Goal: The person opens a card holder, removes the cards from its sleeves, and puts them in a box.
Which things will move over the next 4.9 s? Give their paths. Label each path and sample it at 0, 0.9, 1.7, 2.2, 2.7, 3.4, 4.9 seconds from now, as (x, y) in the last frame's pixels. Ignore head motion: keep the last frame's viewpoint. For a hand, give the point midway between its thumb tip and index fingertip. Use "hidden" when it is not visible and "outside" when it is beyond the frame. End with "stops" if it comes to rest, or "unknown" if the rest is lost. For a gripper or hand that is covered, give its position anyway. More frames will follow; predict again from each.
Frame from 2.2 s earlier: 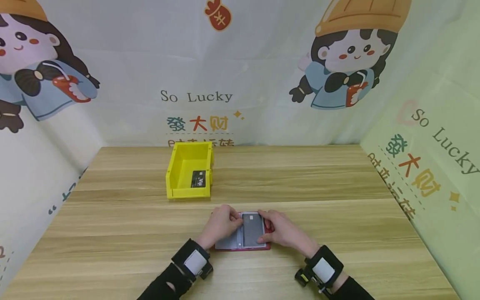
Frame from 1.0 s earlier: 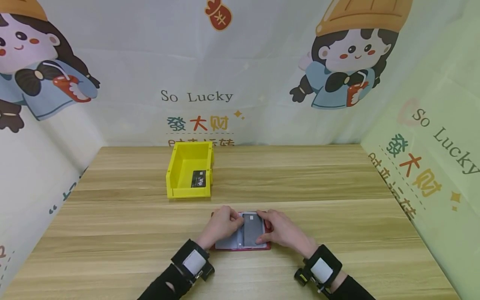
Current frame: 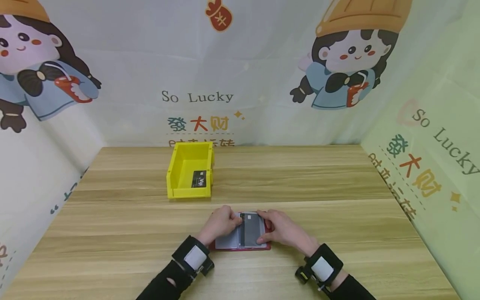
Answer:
black chip card: (251, 229) (247, 229) (235, 225) (221, 208) (206, 193) (197, 177) (199, 177)
left hand: (233, 220) (235, 223) (226, 212) (211, 200) (197, 185) (189, 170) (196, 174)

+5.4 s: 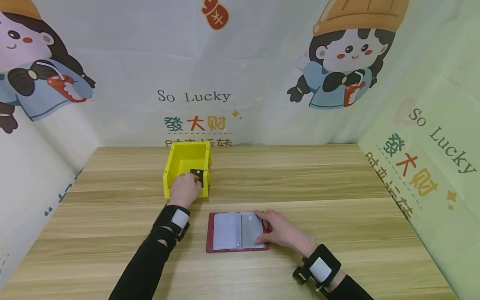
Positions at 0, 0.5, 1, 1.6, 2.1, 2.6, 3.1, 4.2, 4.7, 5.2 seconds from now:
left hand: (196, 179) (195, 181) (195, 175) (231, 218) (231, 219) (230, 220) (229, 219) (223, 213) stops
right hand: (248, 221) (247, 221) (247, 222) (247, 223) (247, 224) (248, 218) (248, 218) (238, 223) (235, 228) (240, 223)

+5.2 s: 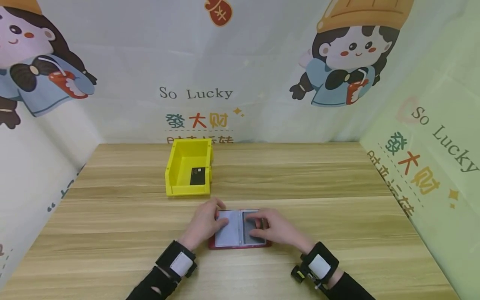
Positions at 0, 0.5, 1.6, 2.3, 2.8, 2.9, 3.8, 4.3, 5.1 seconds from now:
black chip card: (254, 227) (254, 227) (254, 227) (254, 227) (254, 228) (254, 228) (253, 227) (246, 227) (236, 225)
left hand: (222, 210) (228, 213) (239, 212) (236, 209) (236, 209) (236, 209) (238, 211) (233, 211) (228, 211)

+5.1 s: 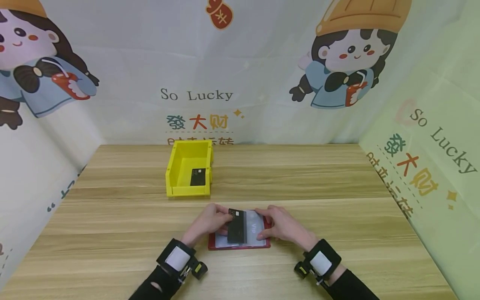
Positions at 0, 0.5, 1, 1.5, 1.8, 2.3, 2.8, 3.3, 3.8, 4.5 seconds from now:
black chip card: (235, 226) (225, 223) (210, 208) (196, 192) (192, 186) (190, 177) (196, 173) (198, 174) stops
left hand: (228, 212) (219, 209) (204, 195) (189, 181) (185, 176) (182, 168) (187, 164) (193, 169) (197, 176) (196, 179)

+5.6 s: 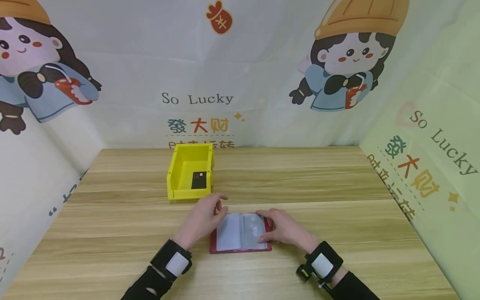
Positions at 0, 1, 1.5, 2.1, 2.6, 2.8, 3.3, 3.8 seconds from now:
left hand: (223, 200) (229, 220) (229, 220) (227, 224) (220, 215) (223, 215) (224, 215) (231, 221)
right hand: (250, 220) (250, 220) (251, 219) (242, 224) (236, 228) (233, 229) (242, 224) (252, 221)

